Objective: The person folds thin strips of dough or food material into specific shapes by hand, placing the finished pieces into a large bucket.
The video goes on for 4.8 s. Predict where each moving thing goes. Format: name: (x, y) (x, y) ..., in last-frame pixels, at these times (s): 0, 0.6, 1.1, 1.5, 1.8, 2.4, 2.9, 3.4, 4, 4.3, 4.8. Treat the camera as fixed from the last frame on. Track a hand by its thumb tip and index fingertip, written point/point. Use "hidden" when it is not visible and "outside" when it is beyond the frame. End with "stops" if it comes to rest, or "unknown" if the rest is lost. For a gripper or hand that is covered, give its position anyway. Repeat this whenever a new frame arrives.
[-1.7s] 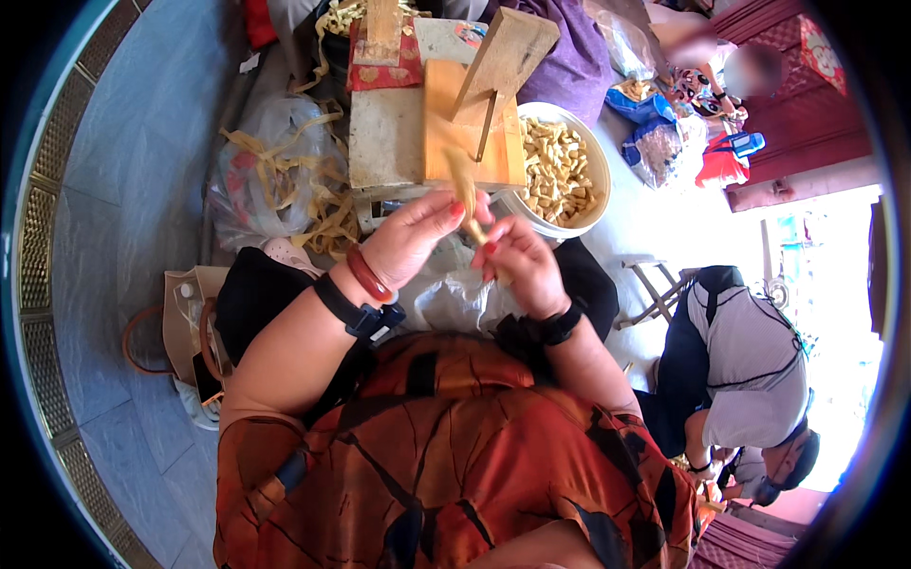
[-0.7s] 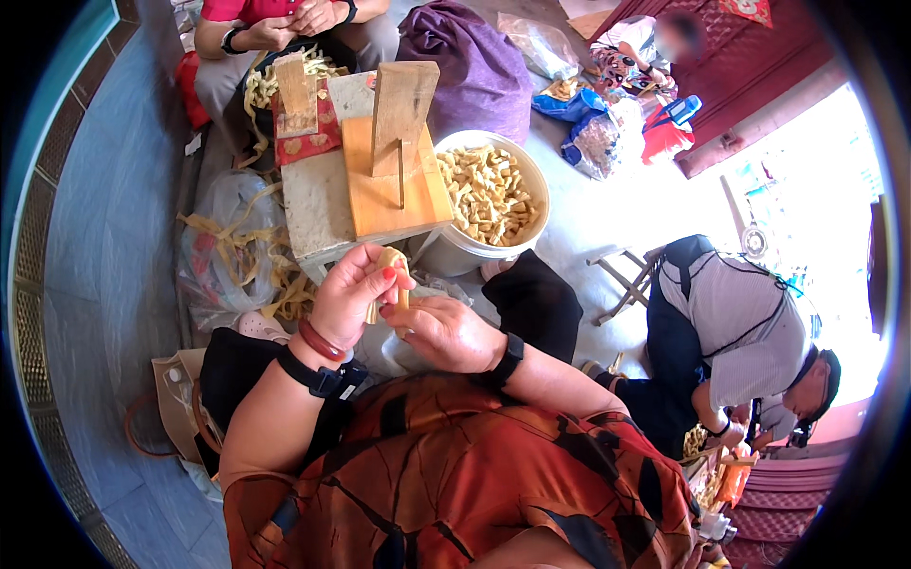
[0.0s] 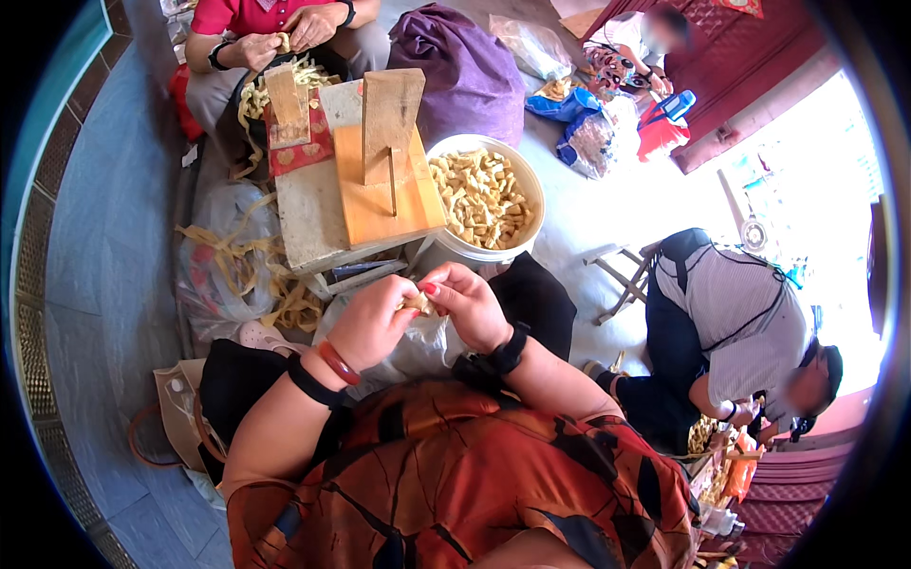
short yellow tofu skin strip: (417, 302) (415, 295) (415, 289) (423, 300) (431, 319) (424, 290) (375, 208) (382, 295) (421, 331) (410, 342) (411, 299)
left hand: (415, 311)/(414, 293) (409, 306)/(405, 298) (404, 300)/(408, 293) (397, 297)/(395, 297) (408, 320)/(406, 311) (401, 296)/(395, 289) (363, 208)/(358, 212) (409, 298)/(398, 291) (422, 326)/(417, 314) (440, 351)/(430, 349) (426, 314)/(431, 301)
right hand: (428, 287)/(424, 285) (425, 296)/(419, 279) (418, 303)/(417, 315) (443, 296)/(442, 318) (447, 307)/(444, 302) (454, 295)/(456, 287) (441, 209)/(438, 198) (436, 302)/(434, 295) (428, 324)/(441, 316) (438, 335)/(443, 350) (508, 235)/(509, 239)

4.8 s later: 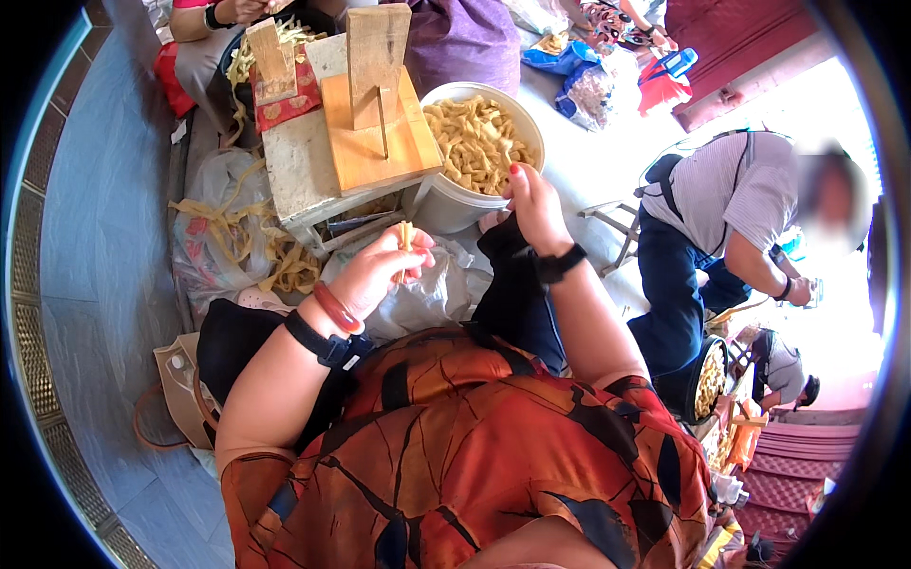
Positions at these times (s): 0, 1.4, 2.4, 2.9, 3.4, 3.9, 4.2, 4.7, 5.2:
short yellow tofu skin strip: (406, 245) (442, 301) hidden hidden hidden hidden hidden hidden hidden
long yellow tofu skin strip: hidden hidden hidden hidden (298, 263) (301, 260) (227, 235) (372, 187) (339, 273)
left hand: (422, 260)/(427, 246) (436, 317)/(420, 309) (220, 236)/(222, 231) (218, 280)/(219, 262) (321, 280)/(321, 272) (305, 270)/(306, 266) (201, 213)/(204, 186) (339, 236)/(349, 70) (226, 218)/(250, 221)
right hand: (506, 177)/(507, 182) (446, 304)/(451, 296) (530, 199)/(512, 192) (528, 205)/(507, 203) (515, 214)/(499, 219) (489, 212)/(477, 218) (475, 213)/(464, 217) (397, 310)/(375, 203) (456, 254)/(454, 249)

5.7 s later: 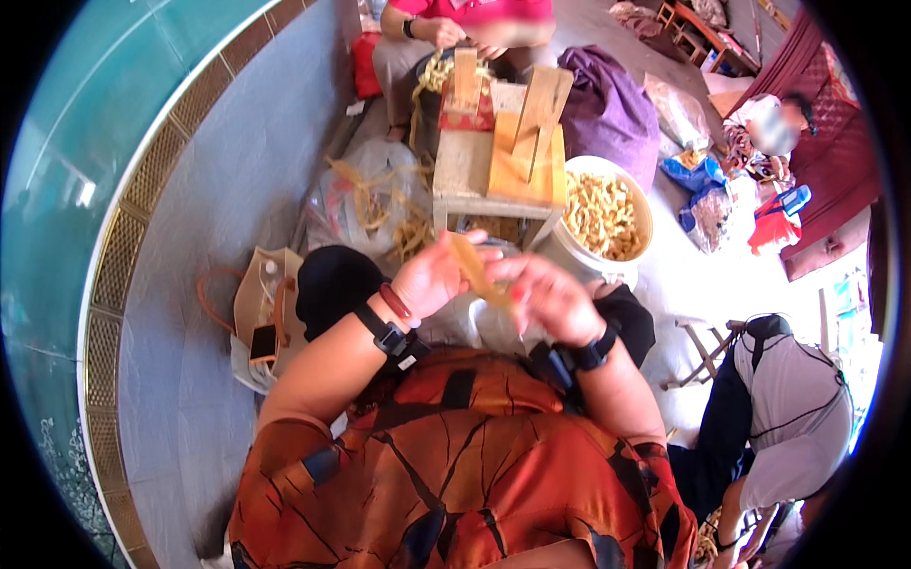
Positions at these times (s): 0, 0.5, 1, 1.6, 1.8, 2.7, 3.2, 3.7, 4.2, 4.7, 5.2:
long yellow tofu skin strip: (475, 270) (443, 209) (426, 253) (486, 292) (495, 292) (515, 283) (513, 257) (513, 289) (506, 285) (512, 285) (517, 276)
left hand: (451, 234)/(483, 243) (475, 212)/(493, 214) (345, 139)/(359, 142) (495, 313)/(497, 306) (495, 310)/(495, 309) (505, 278)/(500, 276) (503, 263)/(517, 250) (508, 283)/(518, 264) (509, 278)/(509, 266) (505, 267)/(513, 262) (510, 264)/(518, 263)
right hand: (521, 290)/(492, 274) (492, 278)/(481, 259) (518, 313)/(517, 303) (508, 314)/(510, 308) (508, 314)/(514, 304) (544, 277)/(546, 274) (507, 293)/(503, 277) (527, 266)/(523, 268) (521, 275)/(520, 257) (522, 275)/(519, 260) (516, 273)/(527, 274)

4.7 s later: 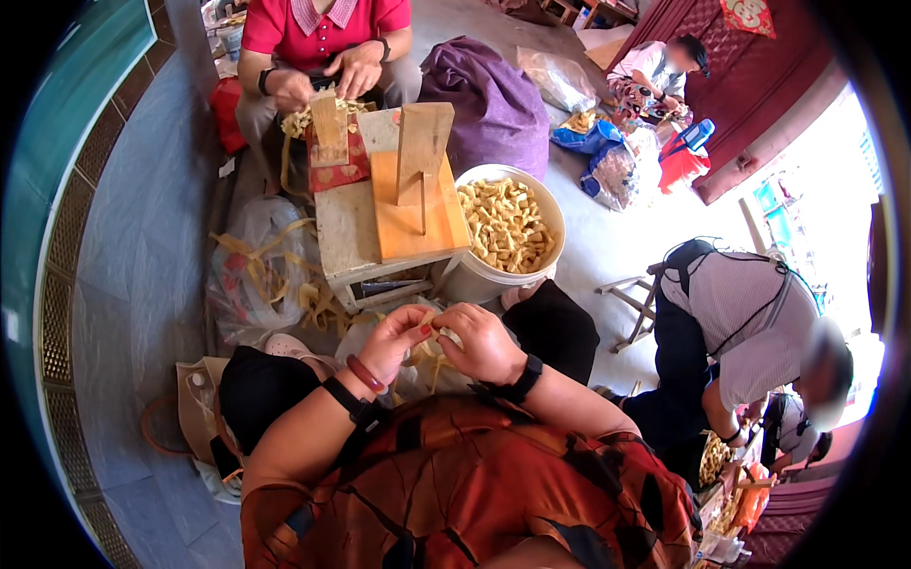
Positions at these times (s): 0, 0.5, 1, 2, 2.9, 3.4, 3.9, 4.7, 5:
long yellow tofu skin strip: (438, 339) (439, 326) (438, 345) (422, 329) (443, 303) (448, 329) (439, 332) (433, 334) (425, 328)
left hand: (426, 330)/(433, 321) (430, 323)/(438, 318) (420, 308)/(422, 306) (398, 228)/(390, 236) (432, 321)/(445, 296) (445, 331)/(443, 315) (439, 320)/(444, 315) (421, 293)/(421, 286) (414, 281)/(414, 275)
right hand: (446, 336)/(439, 323) (440, 333)/(451, 329) (462, 326)/(461, 340) (461, 221)/(460, 214) (446, 347)/(440, 334) (450, 306)/(450, 310) (460, 316)/(456, 302) (455, 324)/(459, 324) (452, 324)/(453, 313)

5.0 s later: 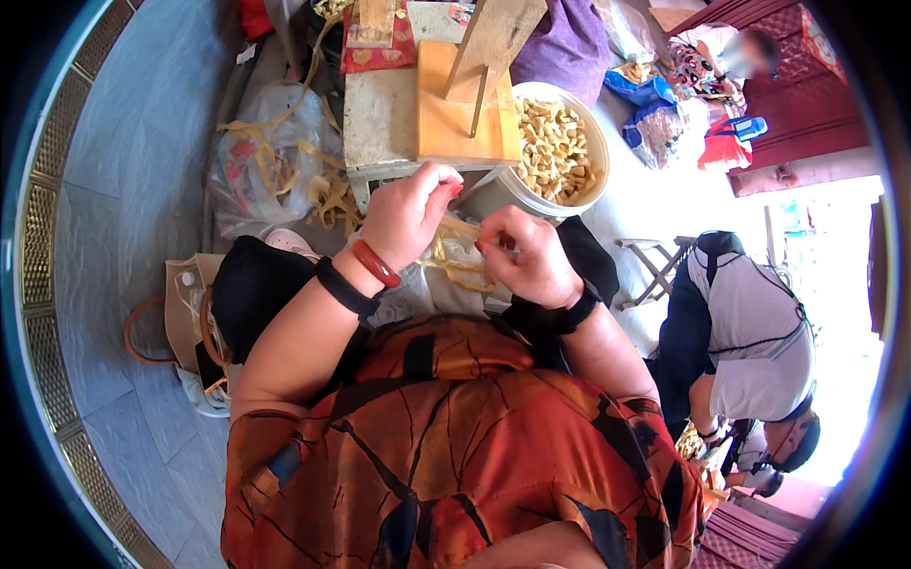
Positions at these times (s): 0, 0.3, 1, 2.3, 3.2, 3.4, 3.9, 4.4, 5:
long yellow tofu skin strip: (455, 245) (435, 235) (467, 208) (479, 254) (446, 241) (468, 259) (461, 264) (493, 258) (478, 227)
left hand: (453, 188)/(454, 182) (454, 164)/(444, 182) (469, 196)/(474, 174) (488, 268)/(479, 274) (467, 274)/(468, 277) (469, 247)/(467, 256) (466, 249)/(484, 238) (487, 250)/(494, 236) (475, 218)/(478, 212)
right hand: (487, 246)/(492, 234) (509, 189)/(510, 176) (514, 209)/(502, 180) (504, 269)/(500, 250) (478, 278)/(461, 253) (500, 249)/(490, 232) (470, 263)/(465, 251) (501, 227)/(495, 225) (482, 233)/(478, 242)

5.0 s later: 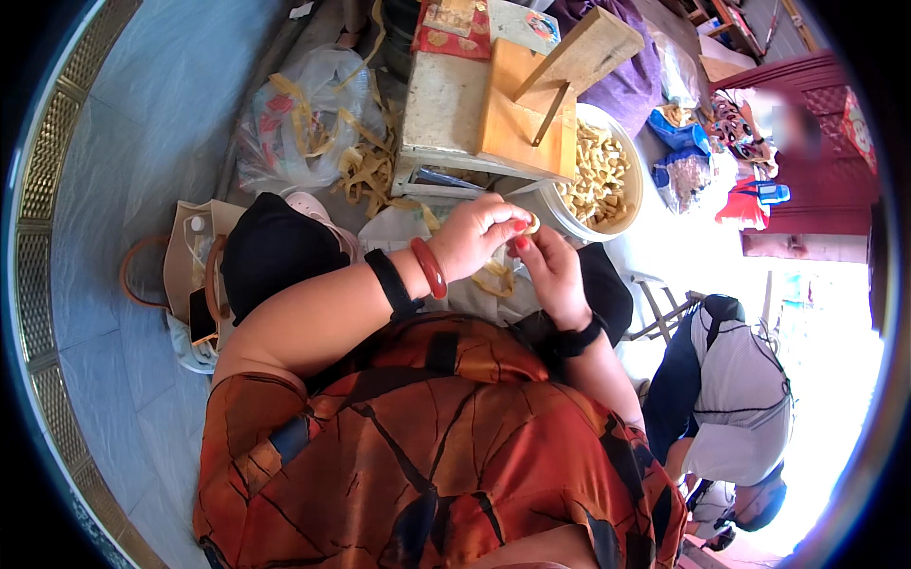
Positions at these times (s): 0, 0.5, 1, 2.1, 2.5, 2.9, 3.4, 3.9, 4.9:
long yellow tofu skin strip: (521, 233) (498, 253) (488, 241) (537, 242) (535, 251) (523, 249) (522, 235) (521, 229) (505, 223)
left hand: (521, 224)/(524, 219) (514, 201)/(515, 197) (518, 140)/(503, 136) (536, 235)/(558, 227) (533, 251)/(538, 236) (521, 241)/(529, 230) (526, 240)/(527, 235) (530, 231)/(529, 228) (523, 198)/(515, 206)
right hand: (524, 240)/(518, 249) (509, 267)/(520, 257) (569, 170)/(573, 162) (531, 270)/(531, 258) (549, 236)/(544, 235) (536, 254)/(532, 227) (537, 240)/(547, 233) (531, 240)/(530, 248) (542, 232)/(555, 231)

